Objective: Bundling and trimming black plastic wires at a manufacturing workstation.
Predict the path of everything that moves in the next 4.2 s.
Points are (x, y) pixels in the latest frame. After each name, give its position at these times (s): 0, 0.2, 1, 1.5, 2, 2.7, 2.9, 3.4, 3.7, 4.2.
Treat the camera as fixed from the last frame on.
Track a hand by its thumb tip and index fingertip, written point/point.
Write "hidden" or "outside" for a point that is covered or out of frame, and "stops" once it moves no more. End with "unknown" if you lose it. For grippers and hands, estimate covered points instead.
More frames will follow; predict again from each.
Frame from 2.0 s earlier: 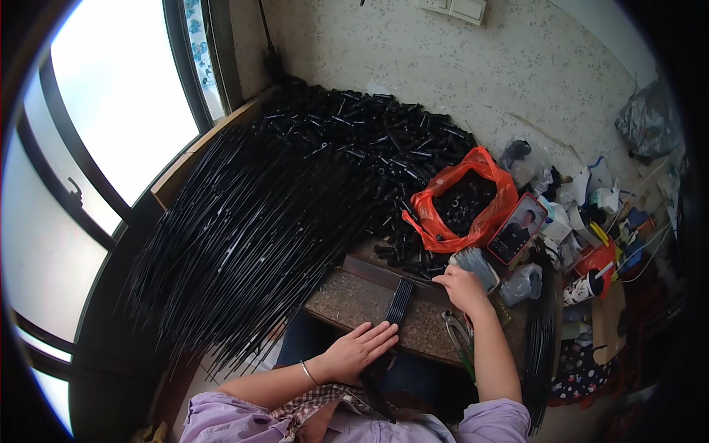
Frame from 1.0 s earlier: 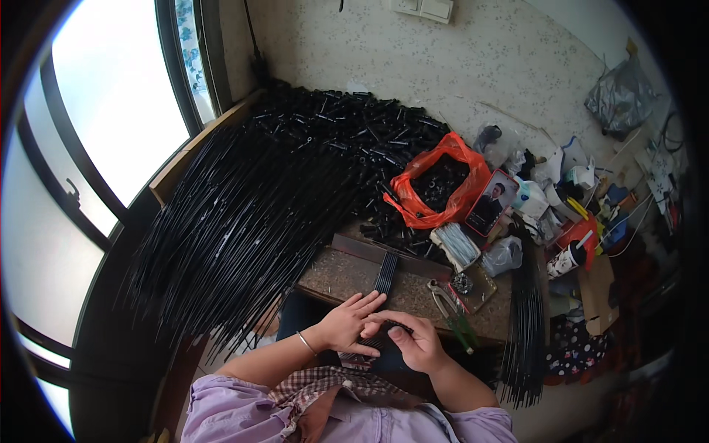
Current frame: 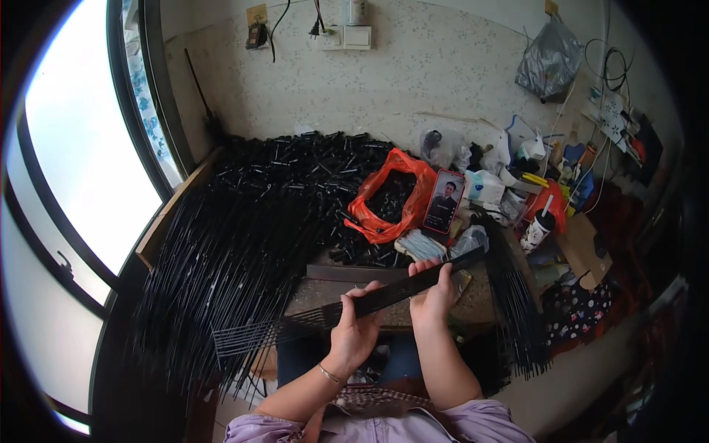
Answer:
bundle of black umbrella ribs: (371, 301) (422, 285) (369, 358) (371, 352) (369, 353) (373, 355) (365, 367) (358, 375) (358, 372) (358, 369)
black plastic tubular runner: hidden hidden hidden hidden hidden (345, 297) (323, 305) (326, 322) (326, 319) (326, 325)
left hand: (340, 296)/(364, 293) (383, 331)/(414, 333) (343, 228)/(334, 221) (331, 181)/(327, 179) (313, 214)/(309, 211) (352, 296)/(345, 290) (342, 307)/(343, 307) (347, 328)/(352, 320) (347, 326)/(349, 318) (351, 334)/(349, 319)
right hand: (453, 263)/(434, 258) (467, 248)/(447, 241) (380, 310)/(372, 313) (381, 308)/(374, 311) (378, 310)/(373, 311) (385, 317)/(382, 315) (381, 317)/(378, 315) (365, 330)/(369, 324) stops

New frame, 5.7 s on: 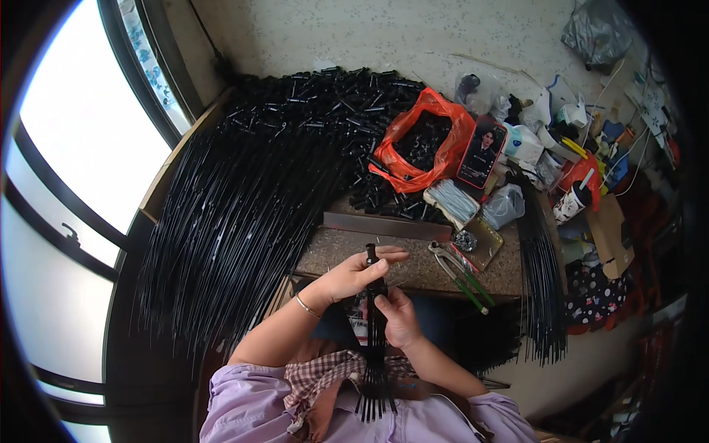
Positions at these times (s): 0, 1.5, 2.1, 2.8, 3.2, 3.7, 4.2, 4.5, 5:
bundle of black umbrella ribs: (376, 338) (377, 345) (370, 341) (391, 311) (369, 312) (367, 304) (370, 310) (373, 304) (338, 300)
black plastic tubular runner: (372, 261) (385, 277) (394, 295) (409, 262) (379, 282) (370, 270) (372, 282) (372, 278) (337, 284)
left hand: (382, 259)/(399, 253) (377, 311)/(384, 285) (376, 314)/(379, 301) (364, 296)/(374, 245) (383, 306)/(379, 285) (384, 306)/(383, 276) (386, 303)/(387, 294) (384, 307)/(390, 293) (381, 306)/(370, 290)
right hand: (379, 297)/(376, 298) (390, 302)/(383, 298) (395, 315)/(382, 305) (402, 290)/(398, 286) (376, 310)/(380, 299) (375, 297)/(388, 287) (377, 299)/(391, 271) (378, 304)/(388, 254) (431, 306)/(441, 283)

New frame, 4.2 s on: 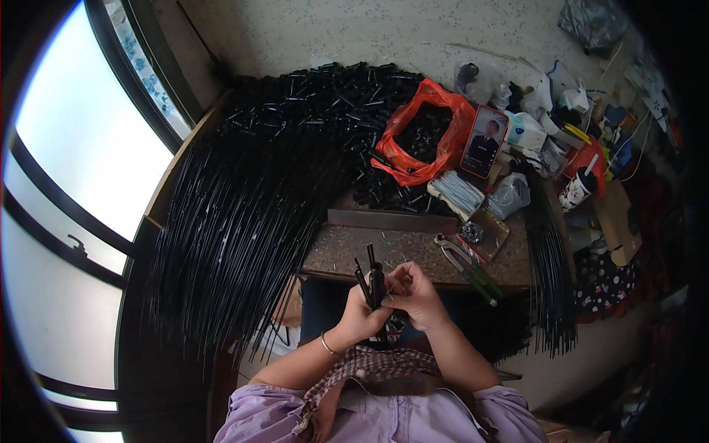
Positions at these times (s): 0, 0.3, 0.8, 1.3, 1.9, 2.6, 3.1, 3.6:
bundle of black umbrella ribs: (377, 310) (379, 304) (343, 302) (337, 260) (329, 281) (341, 265) (334, 266) (331, 258)
green-handled pincers: (466, 268) (466, 268) (456, 263) (435, 267) (410, 313) (417, 304) (422, 300) (414, 313)
black plastic tubular runner: (378, 281) (378, 278) (341, 286) (337, 230) (330, 261) (364, 241) (357, 243) (347, 239)
left hand: (392, 302)/(393, 293) (391, 306)/(396, 292) (386, 307)/(375, 291) (387, 299)/(353, 212) (363, 342)/(365, 248) (382, 321)/(361, 244) (381, 322)/(359, 241) (378, 303)/(360, 251)
right hand: (383, 298)/(397, 270) (385, 304)/(393, 252) (438, 303)/(446, 281) (443, 314)/(445, 310) (443, 345)/(427, 351) (414, 350)/(406, 333) (406, 343)/(405, 319) (408, 351)/(389, 322)

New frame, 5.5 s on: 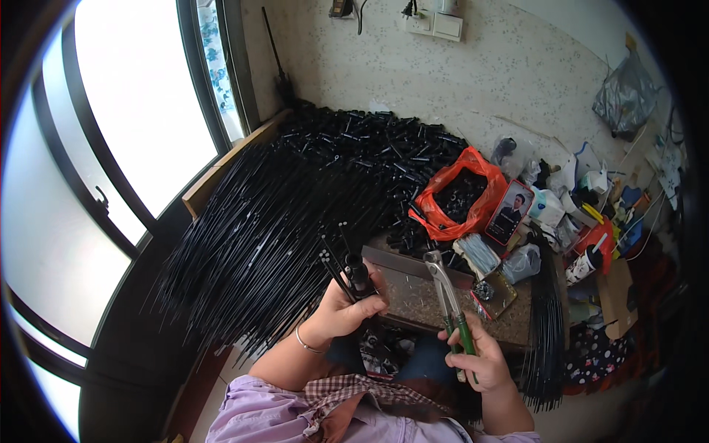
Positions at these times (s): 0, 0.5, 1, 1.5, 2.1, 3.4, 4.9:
bundle of black umbrella ribs: (357, 293) (368, 292) (374, 287) (389, 293) (386, 287) (398, 294) (434, 321)
green-handled pincers: (450, 307) (447, 317) (415, 334) (432, 337) (435, 326) (469, 279) (491, 370)
black plastic tubular runner: (358, 274) (374, 273) (383, 270) (407, 282) (401, 271) (400, 288) (453, 310)
left hand: (389, 305)/(381, 284) (383, 305)/(384, 290) (404, 291)/(404, 275) (425, 329)/(415, 283) (422, 333)/(415, 280) (433, 318)/(423, 284) (461, 339)/(444, 283)
right hand: (449, 360)/(452, 330) (481, 342)/(478, 329) (415, 373)/(417, 353) (421, 369)/(423, 348) (435, 349)/(441, 333) (485, 298)/(487, 287) (442, 330)/(460, 329)

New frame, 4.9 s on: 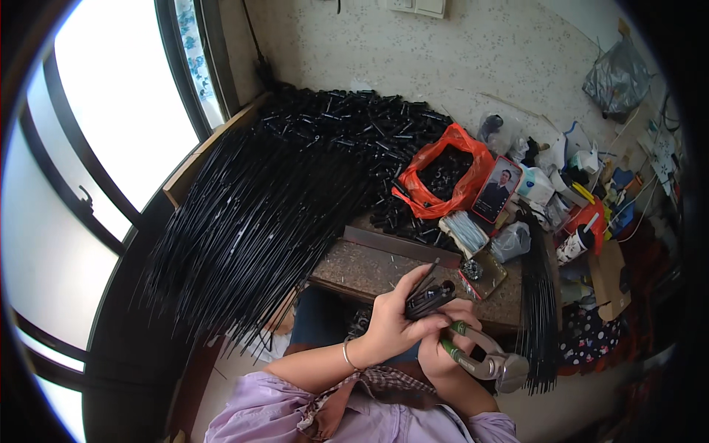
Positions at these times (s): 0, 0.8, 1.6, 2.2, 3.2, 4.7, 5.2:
bundle of black umbrella ribs: (421, 305) (470, 241) (415, 272) (408, 292) (433, 304) (408, 306) (372, 275)
green-handled pincers: (482, 357) (530, 251) (463, 268) (490, 250) (511, 284) (493, 302) (413, 327)
black plastic tubular runner: (441, 292) hidden (425, 259) (416, 283) (448, 295) (422, 294) (382, 259)
left hand: (450, 323)/(431, 265) (508, 238)/(492, 214) (446, 303)/(441, 269) (435, 320)/(432, 291) (457, 330)/(455, 281) (439, 334)/(433, 272) (412, 309)/(405, 266)
right hand: (430, 314)/(449, 312) (501, 263)/(508, 262) (484, 282)/(484, 273) (486, 275)/(494, 270) (446, 310)/(462, 297) (424, 313)/(442, 300) (416, 361)/(403, 340)

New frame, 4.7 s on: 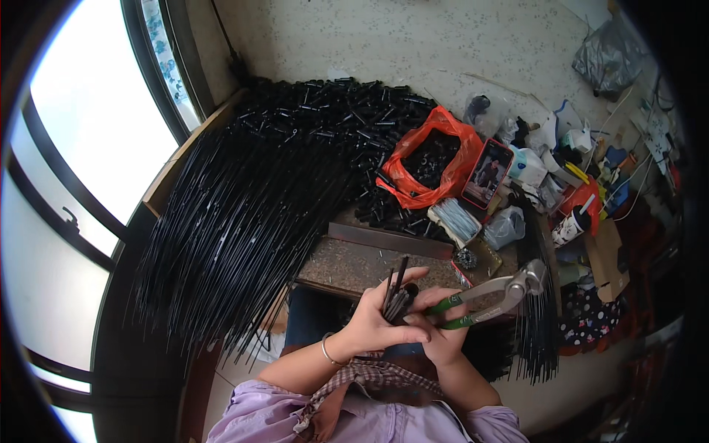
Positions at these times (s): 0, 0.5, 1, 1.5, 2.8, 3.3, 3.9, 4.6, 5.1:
bundle of black umbrella ribs: (394, 308) (352, 280) (359, 289) (369, 275) (359, 293) (413, 329) (409, 306) (423, 299) (386, 331)
green-handled pincers: (485, 299) (402, 327) (414, 342) (424, 322) (438, 274) stops
black plastic tubular runner: (408, 295) (361, 261) (370, 272) (381, 263) (264, 275) hidden hidden hidden hidden
thin metal wire: hidden hidden hidden hidden hidden (483, 282) (464, 256) (447, 233) hidden
left hand: (429, 336)/(419, 270) (397, 313)/(387, 267) (401, 303)/(388, 285) (417, 293)/(399, 270) (214, 249)/(232, 263) (380, 336)/(377, 351) (408, 278)/(405, 269) (355, 205)/(354, 195) (390, 291)/(399, 278)
right hand: (411, 314)/(430, 300) (408, 362)/(394, 340) (425, 362)/(404, 341) (425, 349)/(417, 325) (470, 313)/(472, 270) (504, 304)/(490, 295) (459, 276)/(455, 274) (460, 250)/(454, 246) (418, 308)/(416, 293)

